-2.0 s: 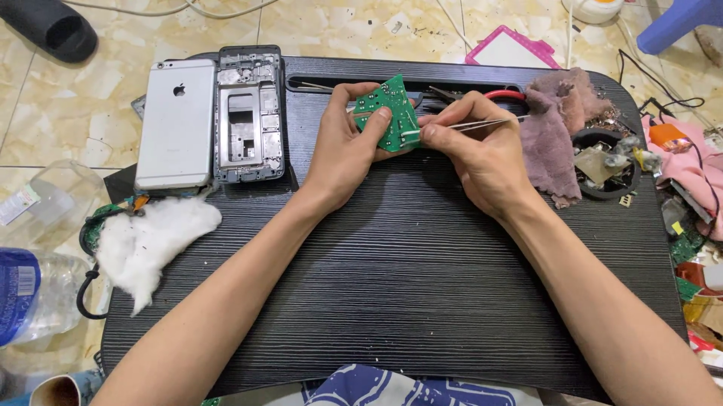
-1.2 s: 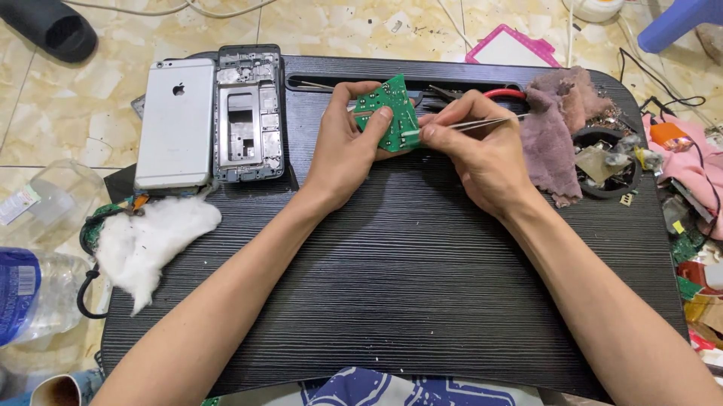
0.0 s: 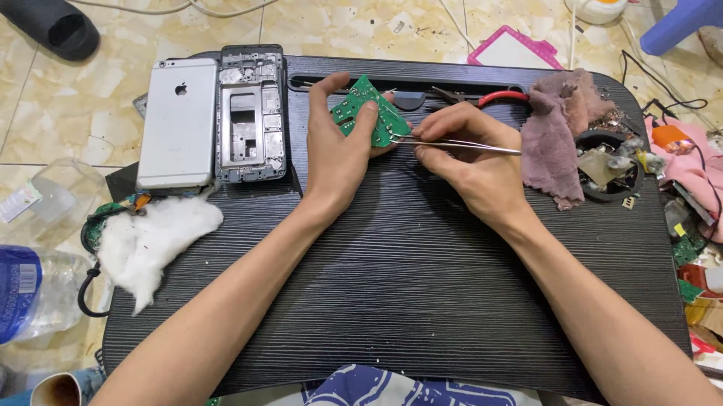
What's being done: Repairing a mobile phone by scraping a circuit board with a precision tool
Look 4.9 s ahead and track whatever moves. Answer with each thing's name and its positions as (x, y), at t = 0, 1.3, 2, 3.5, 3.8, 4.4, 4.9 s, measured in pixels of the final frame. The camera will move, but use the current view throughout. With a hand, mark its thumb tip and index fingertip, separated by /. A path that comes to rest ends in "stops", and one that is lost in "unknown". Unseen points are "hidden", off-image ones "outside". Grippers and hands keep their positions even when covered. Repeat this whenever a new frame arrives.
metal tweezers: (459, 144) (452, 161) (442, 182) (466, 125) (460, 136) (469, 133) (446, 171)
right hand: (415, 146)/(428, 141) (413, 150)/(420, 155) (408, 159)/(409, 167) (423, 127)/(439, 124) (411, 135)/(428, 128) (417, 127)/(438, 134) (406, 146)/(411, 159)

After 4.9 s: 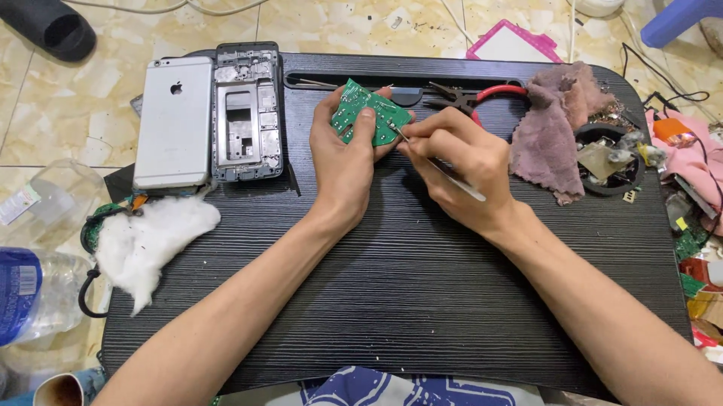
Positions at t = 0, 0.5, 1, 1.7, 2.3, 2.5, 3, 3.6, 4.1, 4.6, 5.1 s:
metal tweezers: (443, 167) (445, 138) (468, 119) (490, 83) (466, 140) (467, 135) (454, 156) (476, 125) (469, 126) (434, 177) (488, 116)
left hand: (371, 110)/(347, 87) (364, 103)/(339, 86) (359, 106)/(334, 83) (375, 110)/(358, 82) (380, 114)/(366, 73) (382, 115)/(367, 72) (380, 114)/(365, 77) (379, 114)/(361, 74) (382, 112)/(365, 78) (379, 117)/(359, 82) (376, 113)/(355, 76)
right hand: (403, 142)/(408, 155) (397, 127)/(415, 127) (421, 111)/(444, 117) (458, 71)/(474, 81) (415, 130)/(428, 121) (416, 125)/(434, 126) (411, 132)/(430, 144) (427, 113)/(440, 121) (418, 116)/(430, 123) (404, 139)/(409, 155) (442, 101)/(456, 109)

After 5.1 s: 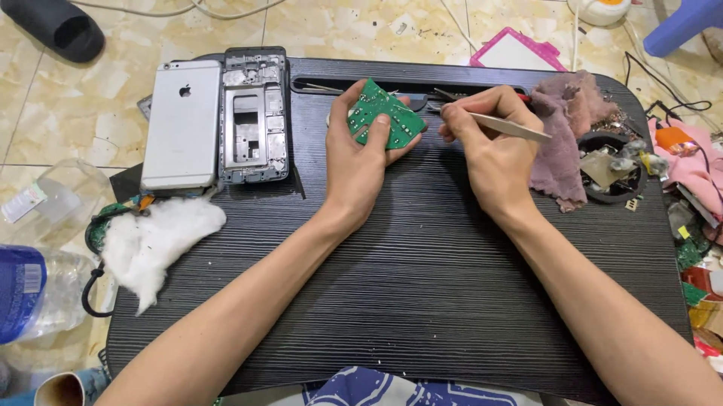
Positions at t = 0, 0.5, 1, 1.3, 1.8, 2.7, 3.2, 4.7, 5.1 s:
green circuit board: (384, 116) (387, 118) (389, 118) (394, 119) (399, 127) (395, 126) (401, 128) (395, 126) (396, 123)
metal tweezers: (493, 123) (489, 116) (483, 122) (492, 116) (491, 111) (480, 124) (491, 109) (475, 123) (491, 113)
left hand: (381, 118)/(362, 82) (387, 117)/(374, 88) (399, 120)/(375, 89) (399, 126)/(382, 89) (398, 124)/(387, 95) (398, 123)/(386, 95) (398, 125)/(389, 92) (398, 128)/(384, 87) (401, 127)/(387, 82)
right hand: (447, 107)/(461, 115) (443, 101)/(460, 101) (436, 119)/(449, 120) (442, 115)/(462, 118) (444, 109)/(461, 110) (431, 127)/(450, 120) (446, 106)/(459, 107) (424, 122)/(439, 121) (447, 99)/(456, 110)

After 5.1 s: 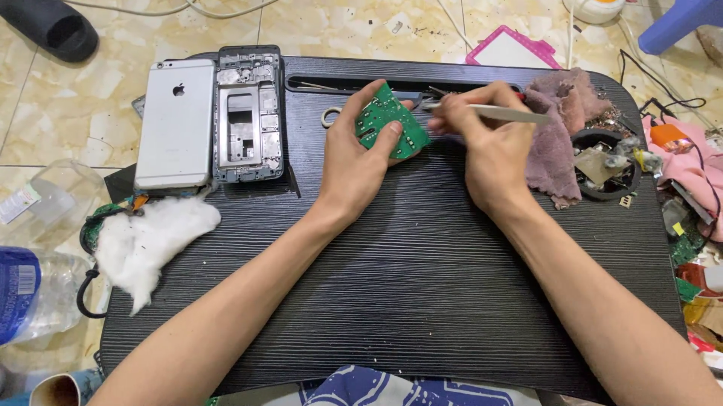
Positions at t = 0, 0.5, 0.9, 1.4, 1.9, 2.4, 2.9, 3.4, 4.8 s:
green circuit board: (391, 122) (391, 123) (394, 126) (400, 128) (406, 132) stops
metal tweezers: (486, 111) (501, 100) (485, 107) (479, 113) (489, 104) (480, 109) (490, 102) stops
left hand: (395, 125)/(381, 81) (400, 125)/(380, 92) (400, 125)/(394, 92) (406, 128)/(395, 83) (415, 132)/(407, 89) (413, 131)/(403, 88) (412, 133)/(402, 93) (416, 133)/(410, 97) (413, 133)/(405, 93)
right hand: (441, 98)/(450, 108) (465, 83)/(477, 89) (441, 103)/(450, 100) (428, 113)/(441, 110) (442, 100)/(455, 103) (430, 107)/(444, 109) (448, 97)/(458, 100) (452, 104)/(460, 107) (447, 101)/(460, 109)

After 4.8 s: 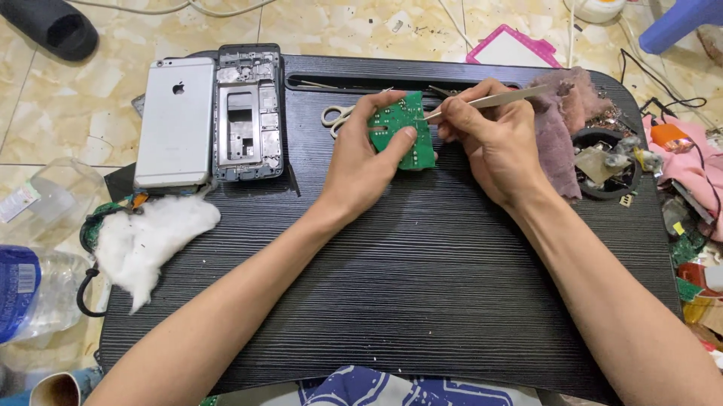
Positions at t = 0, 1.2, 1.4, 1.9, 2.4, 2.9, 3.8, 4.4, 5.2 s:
green circuit board: (403, 131) (401, 129) (400, 128) (397, 124) (390, 115) (371, 112) (375, 116) stops
metal tweezers: (489, 101) (513, 91) (510, 89) (512, 89) (481, 113) (415, 167) (384, 175) stops
red-handled pliers: (471, 101) (471, 101) (471, 101) (471, 101) (471, 101) (471, 101) (455, 107) (436, 128) (432, 129)
left hand: (412, 131)/(404, 91) (408, 128)/(399, 99) (410, 126)/(396, 98) (408, 137)/(395, 94) (408, 130)/(386, 84) (373, 111)/(360, 83) (385, 116)/(358, 113) (390, 115)/(372, 106) (389, 116)/(372, 106)
right hand: (446, 100)/(459, 107) (469, 73)/(481, 85) (471, 76)/(479, 81) (474, 77)/(482, 77) (439, 113)/(453, 114) (428, 149)/(416, 135) (444, 112)/(442, 96) (423, 126)/(429, 114) (420, 124)/(430, 119)

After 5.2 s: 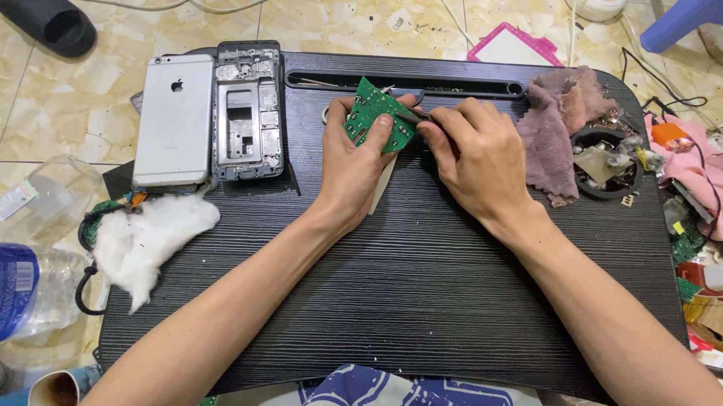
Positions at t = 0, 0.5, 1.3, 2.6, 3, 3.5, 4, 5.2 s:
left hand: (392, 113)/(374, 104) (391, 118)/(373, 107) (391, 113)/(377, 102) (384, 111)/(371, 89) (385, 108)/(370, 88) (384, 104)/(373, 81) (391, 111)/(373, 97) (401, 105)/(380, 93)

